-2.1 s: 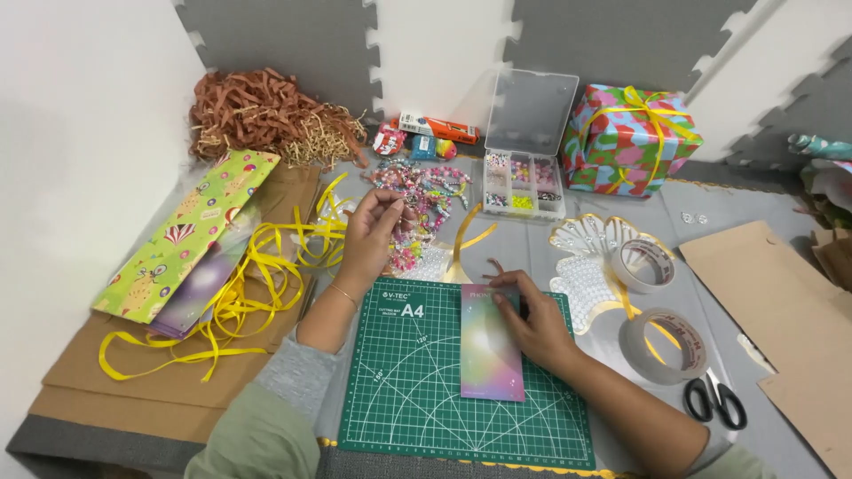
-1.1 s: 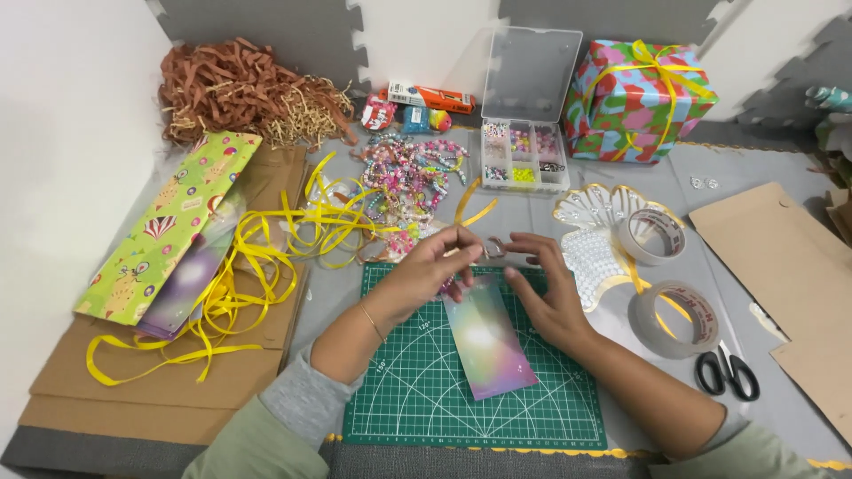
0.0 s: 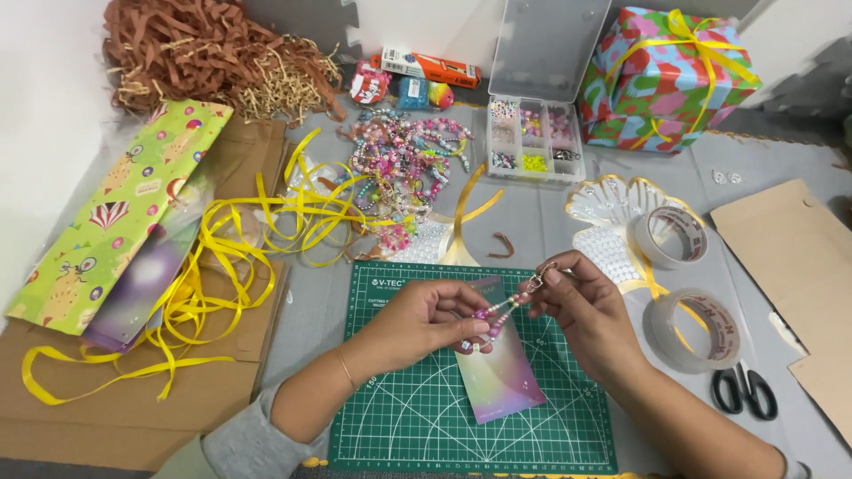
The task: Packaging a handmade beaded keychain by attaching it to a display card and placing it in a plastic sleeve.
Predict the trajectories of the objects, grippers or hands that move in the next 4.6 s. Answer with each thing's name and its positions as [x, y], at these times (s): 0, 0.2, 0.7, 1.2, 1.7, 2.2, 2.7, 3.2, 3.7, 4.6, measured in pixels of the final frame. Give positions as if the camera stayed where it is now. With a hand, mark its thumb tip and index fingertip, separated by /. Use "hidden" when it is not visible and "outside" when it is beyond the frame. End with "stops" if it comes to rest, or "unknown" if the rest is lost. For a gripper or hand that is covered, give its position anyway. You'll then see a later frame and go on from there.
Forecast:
pastel gradient display card: [497, 353] [497, 353] [494, 352] [500, 349] [503, 360] [502, 360] [501, 362] [492, 335] [466, 287] [518, 350]
pink beaded keychain: [503, 311] [510, 307] [529, 318] [523, 327] [520, 339] [519, 341] [519, 341] [527, 326] [536, 321] [514, 340]
left hand: [487, 334]/[494, 314] [485, 330]/[486, 319] [474, 337]/[459, 278] [479, 324]/[477, 299] [488, 332]/[482, 324] [491, 321]/[486, 322] [488, 313]/[483, 333] [465, 292]/[476, 279] [421, 271]/[418, 227] [502, 336]/[498, 343]
right hand: [550, 274]/[539, 272] [564, 267]/[553, 266] [538, 287]/[525, 293] [529, 317]/[516, 305] [515, 336]/[517, 313] [516, 338]/[518, 326] [516, 340]/[521, 333] [526, 322]/[529, 311] [536, 319]/[539, 298] [510, 347]/[506, 323]

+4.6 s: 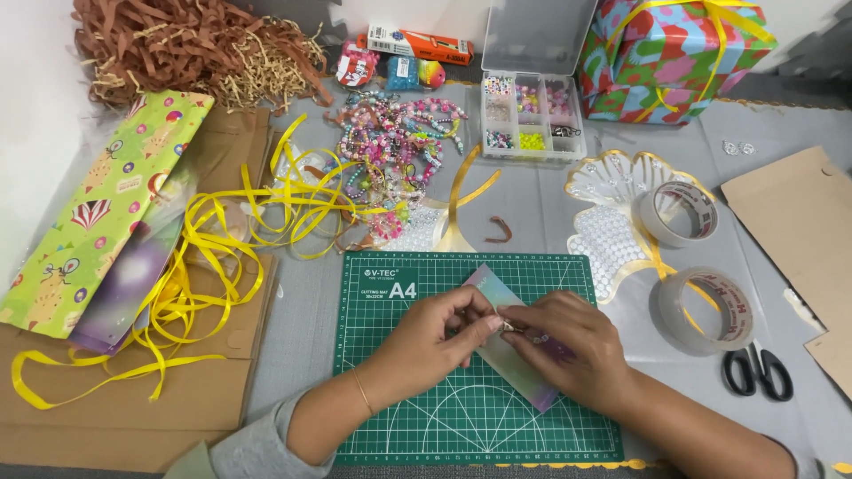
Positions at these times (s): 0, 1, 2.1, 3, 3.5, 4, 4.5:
pastel gradient display card: [516, 341] [516, 341] [516, 341] [527, 295] [537, 298] stops
pink beaded keychain: [511, 329] [508, 334] [518, 316] [520, 306] [518, 314] [519, 314] [513, 320]
left hand: [499, 325]/[494, 332] [492, 317]/[487, 326] [488, 347]/[461, 264] [488, 316]/[486, 308] [501, 328]/[495, 322] [503, 330]/[506, 320] [493, 321]/[500, 323]
right hand: [507, 336]/[502, 311] [495, 354]/[501, 324] [513, 336]/[520, 310] [517, 327]/[528, 306] [512, 329]/[527, 310] [514, 323]/[530, 313] [508, 336]/[523, 319]

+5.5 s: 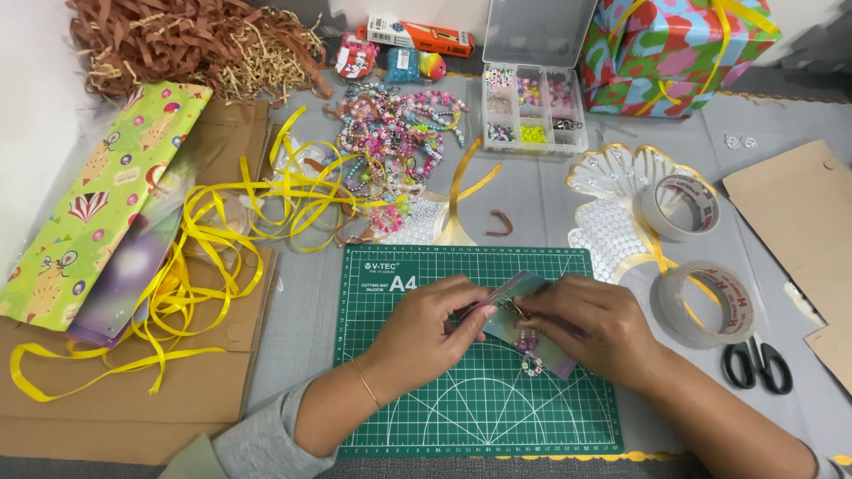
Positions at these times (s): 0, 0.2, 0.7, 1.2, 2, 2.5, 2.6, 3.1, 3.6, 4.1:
pastel gradient display card: [528, 326] [527, 323] [486, 317] [461, 291] stops
pink beaded keychain: [526, 339] [526, 337] [495, 324] [468, 305] stops
left hand: [491, 314]/[502, 309] [491, 310]/[498, 305] [466, 270]/[467, 280] [433, 245]/[440, 249] [457, 281]/[459, 255] [458, 295]/[461, 235] [454, 289]/[461, 248] [457, 302]/[474, 254] [451, 305]/[469, 260] [452, 303]/[465, 287]
right hand: [522, 325]/[521, 303] [521, 321]/[516, 298] [508, 338]/[506, 311] [500, 345]/[492, 331] [489, 338]/[484, 327] [493, 338]/[488, 301] [491, 339]/[485, 293] [489, 343]/[479, 300] [488, 342]/[478, 299] [484, 346]/[472, 317]

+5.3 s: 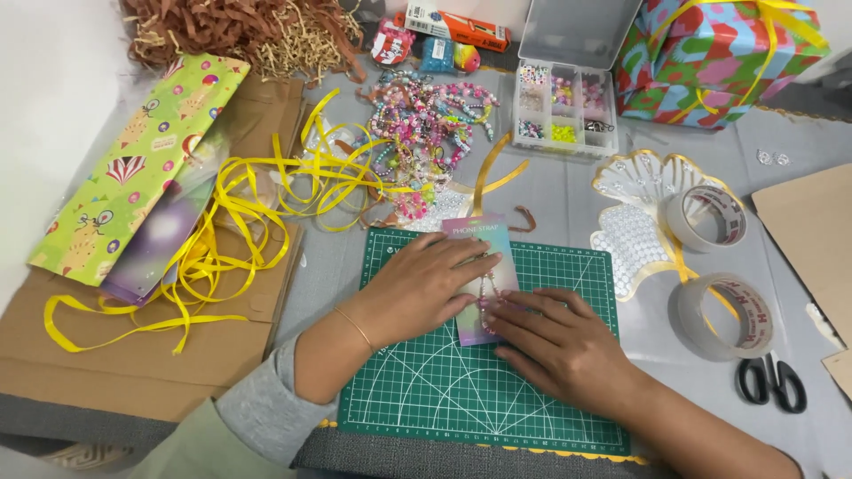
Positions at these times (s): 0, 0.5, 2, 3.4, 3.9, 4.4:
left hand: [471, 300]/[498, 260] [443, 304]/[438, 251] [465, 297]/[465, 253] unknown
right hand: [494, 352]/[484, 320] [525, 309]/[523, 276] [509, 321]/[508, 312] [516, 316]/[510, 309] [517, 314]/[511, 306] [519, 318]/[511, 301]

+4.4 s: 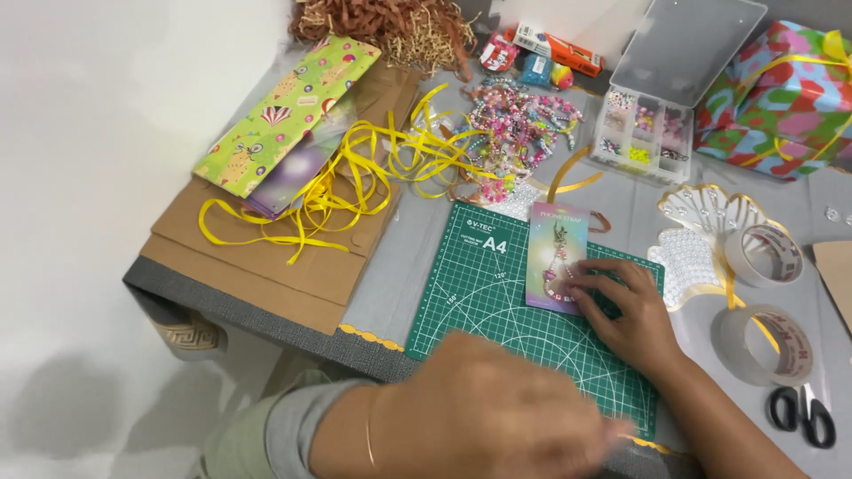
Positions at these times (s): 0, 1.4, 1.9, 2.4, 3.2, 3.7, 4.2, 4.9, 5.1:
pastel gradient display card: [556, 258] [556, 258] [556, 258] [556, 258] [556, 258] [556, 258] [556, 258] [574, 262] [576, 267]
pink beaded keychain: [559, 265] [559, 265] [559, 265] [559, 265] [559, 265] [559, 265] [559, 265] [575, 267] [576, 276]
clear plastic sleeve: hidden [307, 38] [585, 228] [583, 239] [551, 295] [538, 256] [524, 247] [516, 281] [527, 280]
left hand: [620, 431]/[583, 432] [299, 18]/[293, 29] [589, 139]/[588, 157] [565, 176]/[557, 184] [600, 291]/[603, 254] [550, 211]/[550, 220] [537, 202]/[537, 212] [555, 232]/[550, 236] [553, 235]/[554, 238]
right hand: [574, 295]/[570, 279] [576, 296]/[570, 282] [642, 289]/[632, 228] [631, 280]/[631, 270] [606, 285]/[601, 273] [605, 273]/[600, 257] [575, 299]/[570, 286] [558, 323]/[558, 304] [613, 279]/[610, 271]

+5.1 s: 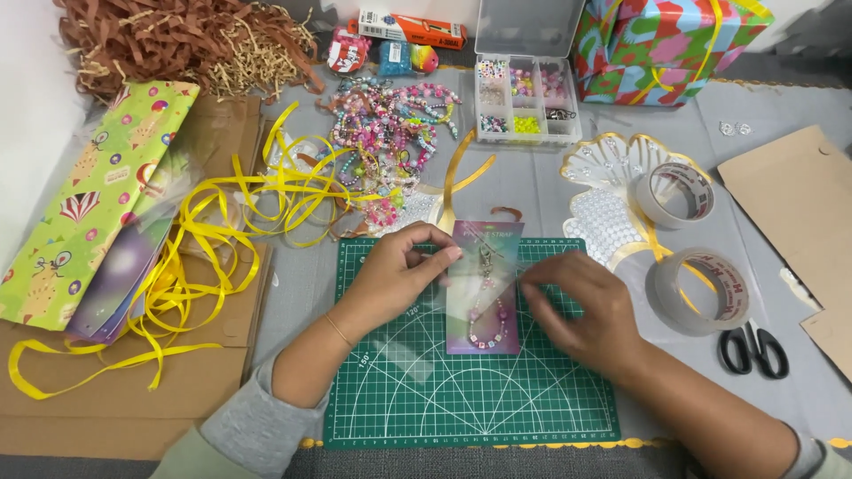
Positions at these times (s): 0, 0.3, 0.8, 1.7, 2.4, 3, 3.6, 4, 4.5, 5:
pastel gradient display card: [483, 287] [495, 292] [563, 226] [573, 209] [562, 223] [562, 224] [568, 221] [592, 202] stops
pink beaded keychain: [486, 298] [496, 306] [554, 241] [555, 223] [547, 237] [548, 239] [552, 239] [576, 217] stops
clear plastic sleeve: [437, 317] [441, 317] [432, 306] [457, 329] [444, 327] [446, 331] [447, 344] [440, 365] [469, 382] [471, 398]
left hand: [449, 257]/[454, 258] [465, 260]/[470, 259] [446, 256]/[451, 253] [477, 293]/[478, 278] [472, 280]/[472, 264] [472, 289]/[475, 280] [483, 290]/[474, 246] [519, 447]/[479, 348] [515, 456]/[510, 336] outside/[521, 408]
right hand: [524, 290]/[519, 281] [524, 279]/[526, 233] [586, 228]/[586, 214] [591, 234]/[600, 210] [582, 237]/[589, 207] [582, 240]/[588, 210] [594, 235]/[593, 211] [611, 222]/[618, 204] [609, 223]/[615, 199] [608, 224]/[614, 195]

